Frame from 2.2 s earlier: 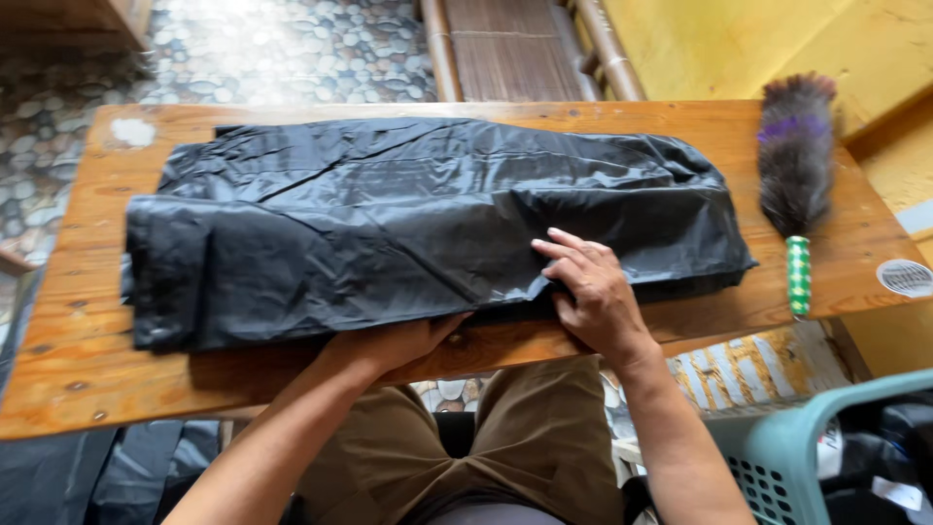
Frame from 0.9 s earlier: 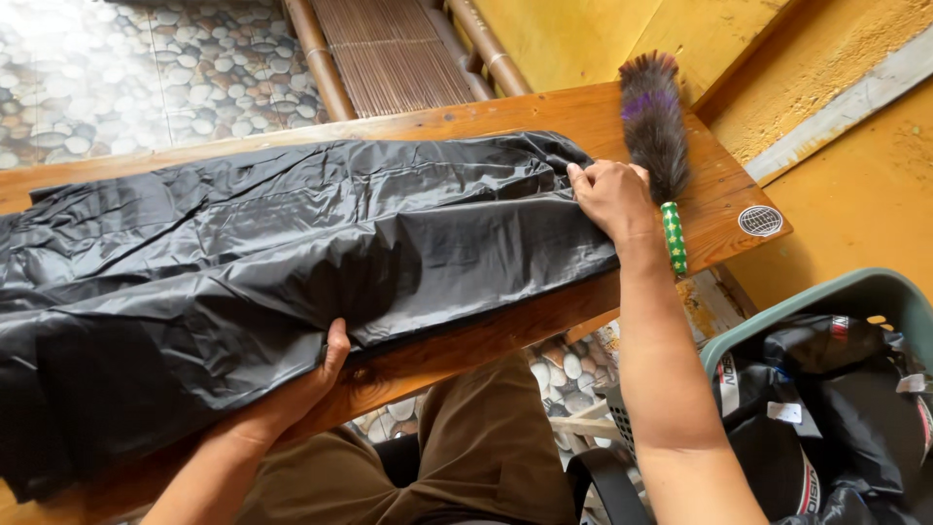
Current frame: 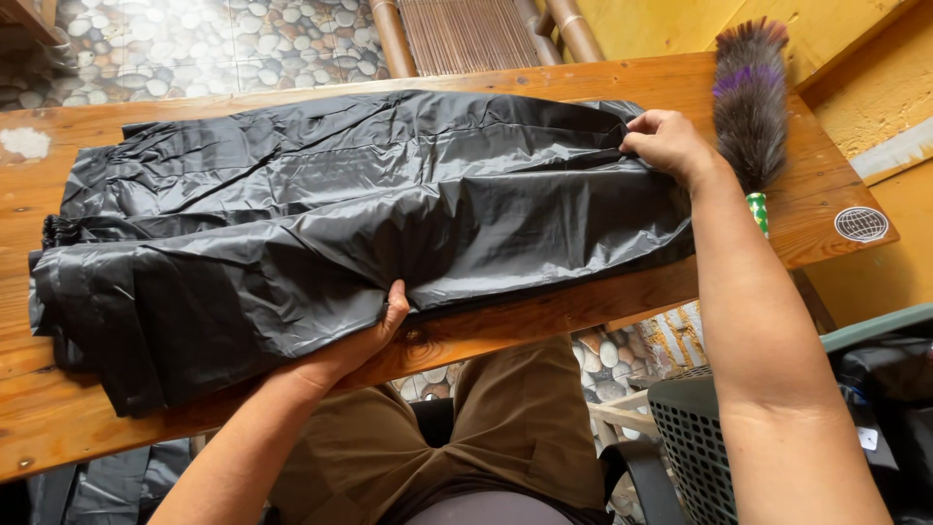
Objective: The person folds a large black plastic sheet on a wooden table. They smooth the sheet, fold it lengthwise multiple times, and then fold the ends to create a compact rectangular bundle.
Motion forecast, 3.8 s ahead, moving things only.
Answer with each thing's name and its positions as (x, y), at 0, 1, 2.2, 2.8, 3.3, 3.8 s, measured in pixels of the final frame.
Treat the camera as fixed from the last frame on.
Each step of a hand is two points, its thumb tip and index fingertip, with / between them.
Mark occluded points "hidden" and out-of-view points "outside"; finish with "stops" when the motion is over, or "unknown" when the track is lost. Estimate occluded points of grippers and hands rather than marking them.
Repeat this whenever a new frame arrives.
black plastic sheet: (379, 233) (374, 229) (341, 226) (370, 217) (358, 224) (364, 218)
left hand: (400, 287)/(369, 249) (405, 296)/(376, 250) (380, 241)/(392, 240) (244, 236)/(217, 211) (80, 248)/(27, 221) (149, 266)/(70, 281)
right hand: (614, 154)/(620, 140) (623, 151)/(629, 136) (642, 178)/(626, 138) (559, 131)/(577, 75) (584, 140)/(596, 117) (618, 139)/(647, 131)

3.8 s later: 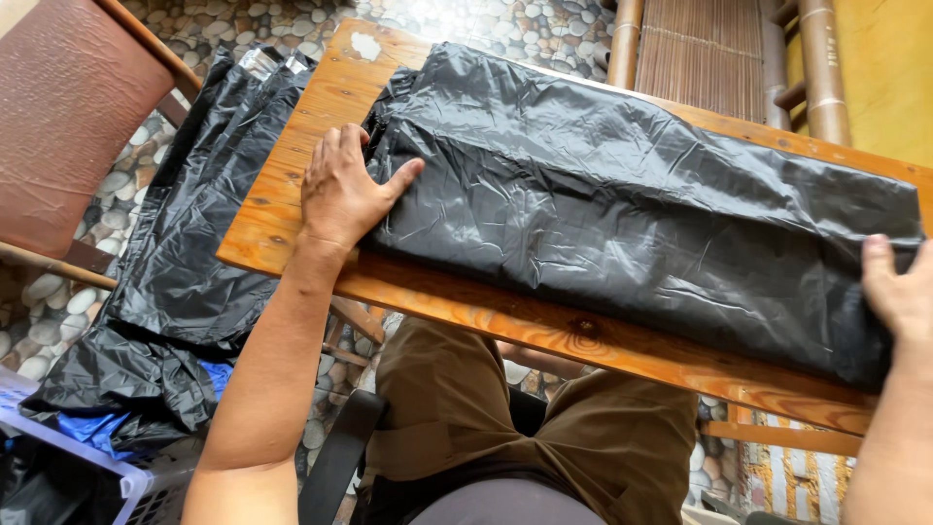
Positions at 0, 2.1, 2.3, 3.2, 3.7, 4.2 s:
feather duster with green handle: hidden outside outside (482, 274) outside (781, 330)
left hand: (421, 170)/(365, 157) (412, 183)/(407, 143) (410, 186)/(406, 148) (406, 186)/(407, 153) (399, 187)/(401, 151) (397, 187)/(399, 153)
right hand: (875, 241)/(912, 247) outside outside (542, 402)/(542, 340) (916, 440)/(899, 461) (776, 426)/(799, 398)

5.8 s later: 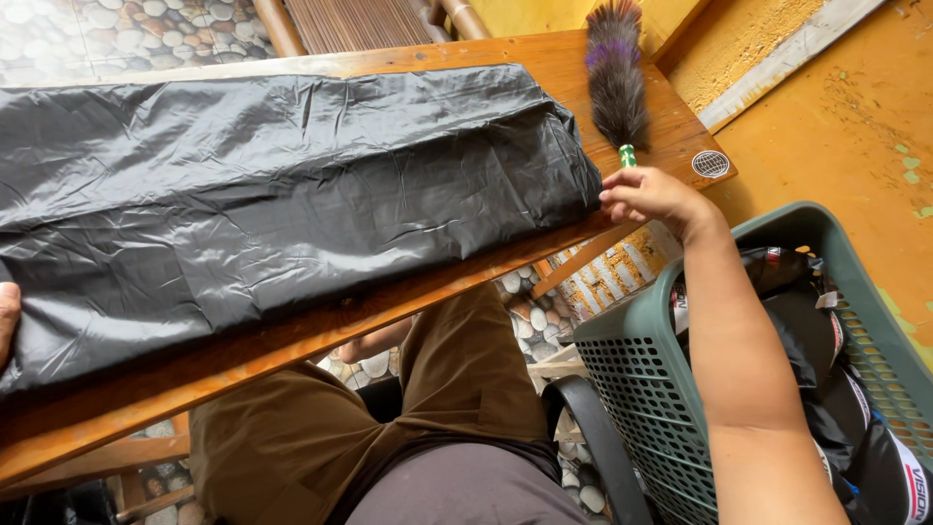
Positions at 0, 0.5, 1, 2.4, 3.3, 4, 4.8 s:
black plastic sheet: (277, 204) (277, 204) (298, 204) (326, 189) (320, 192) (239, 64) (268, 216)
right hand: (604, 204)/(602, 197) (597, 215)/(597, 211) (582, 153)/(583, 159) (535, 124)/(535, 134) (540, 121)/(532, 127) (562, 8)/(553, 28) (575, 187)/(538, 170)

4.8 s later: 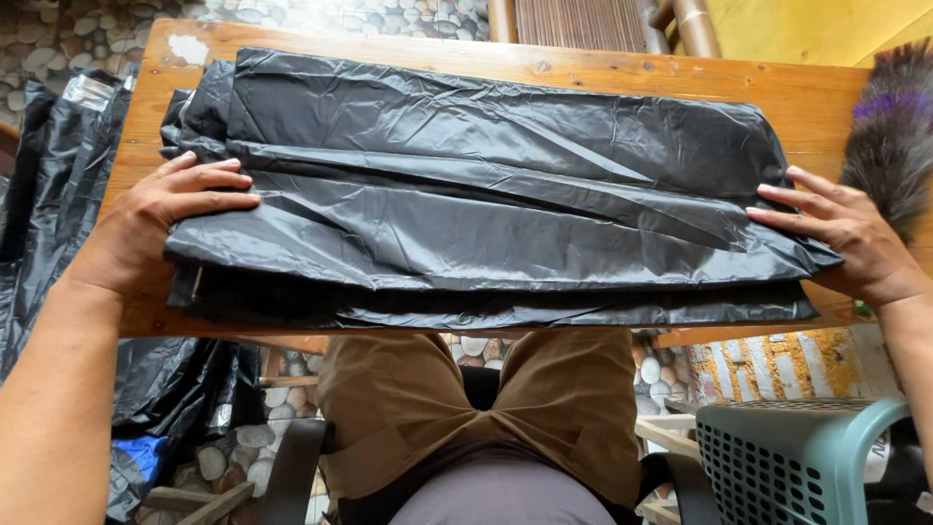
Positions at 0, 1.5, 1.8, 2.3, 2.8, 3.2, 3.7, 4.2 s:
black plastic sheet: (488, 197) (515, 129) (479, 126) (476, 127) (480, 131) (485, 138) (469, 138) (448, 152)
left hand: (214, 234)/(259, 211) (272, 134)/(192, 65) (459, 135)/(439, 77) (464, 144)/(431, 93) (350, 115)/(304, 76) (320, 101)/(290, 76) (287, 113)/(261, 91) (260, 111)/(213, 87)
right hand: (797, 255)/(759, 222) (520, 151)/(521, 109) (515, 150)/(519, 112) (645, 114)/(668, 90) (663, 117)/(676, 98) (694, 117)/(696, 94) (715, 123)/(735, 95) (709, 133)/(730, 140)

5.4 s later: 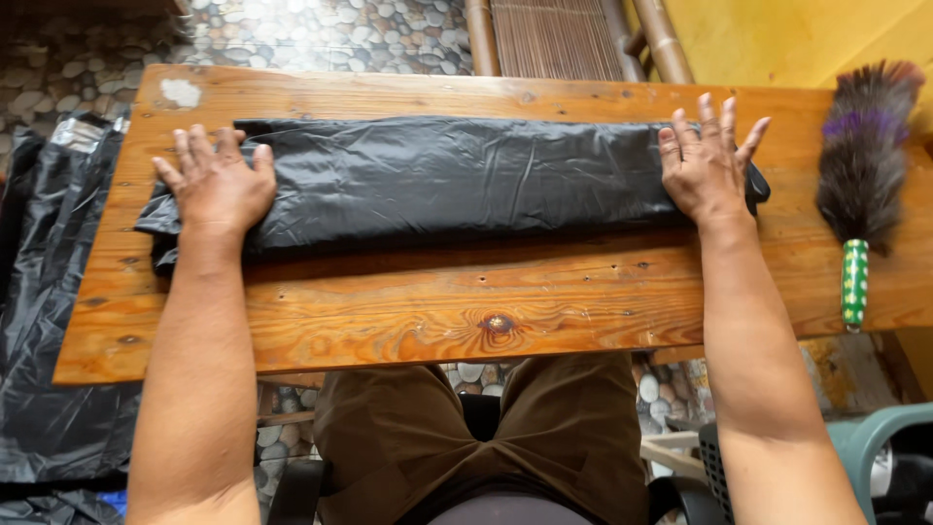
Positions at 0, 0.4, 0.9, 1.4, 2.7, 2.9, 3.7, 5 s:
black plastic sheet: (459, 181) (477, 176) (480, 177) (488, 180) (468, 182) (460, 179) (473, 179) (439, 184)
left hand: (263, 157)/(234, 144) (268, 154)/(244, 151) (448, 172)/(426, 136) (365, 170)/(335, 138) (342, 170)/(315, 136) (332, 161)/(312, 133) (320, 167)/(289, 132) (548, 142)/(511, 130)
right hand: (658, 139)/(673, 114) (433, 187)/(439, 142) (435, 188)/(435, 151) (440, 185)/(438, 151) (678, 140)/(682, 126) (671, 142)/(677, 130) (668, 133)/(675, 119) (698, 145)/(717, 121)

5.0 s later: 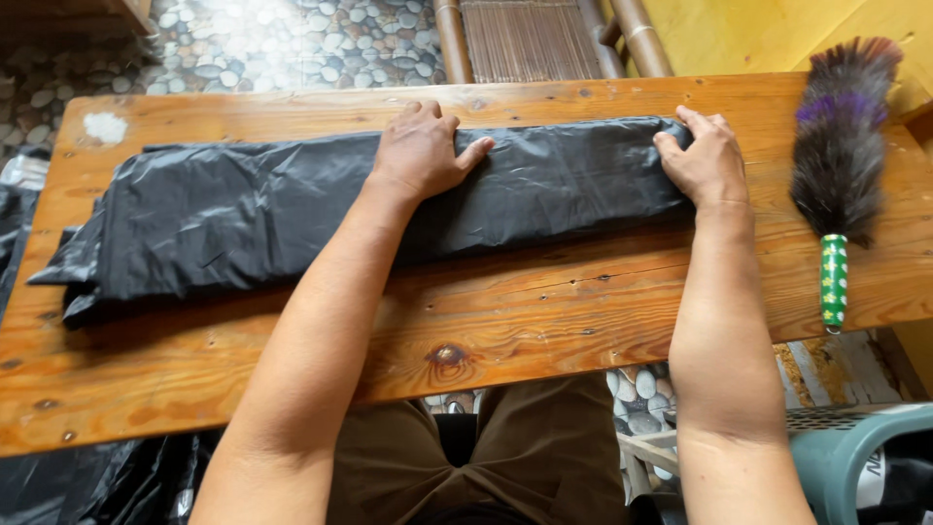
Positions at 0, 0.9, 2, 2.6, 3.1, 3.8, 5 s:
black plastic sheet: (386, 201) (360, 210) (379, 228) (385, 213) (387, 210) (395, 208) (361, 242)
left hand: (489, 150)/(453, 139) (546, 150)/(488, 142) (657, 140)/(616, 143) (615, 72)/(574, 91) (607, 66)/(570, 84) (610, 61)/(575, 78) (620, 154)/(583, 151)
right hand: (657, 139)/(677, 111) (676, 123)/(682, 144) (710, 93)/(728, 151) (699, 114)/(688, 126) (672, 129)/(670, 132) (659, 145)/(658, 133) (675, 120)/(708, 162)

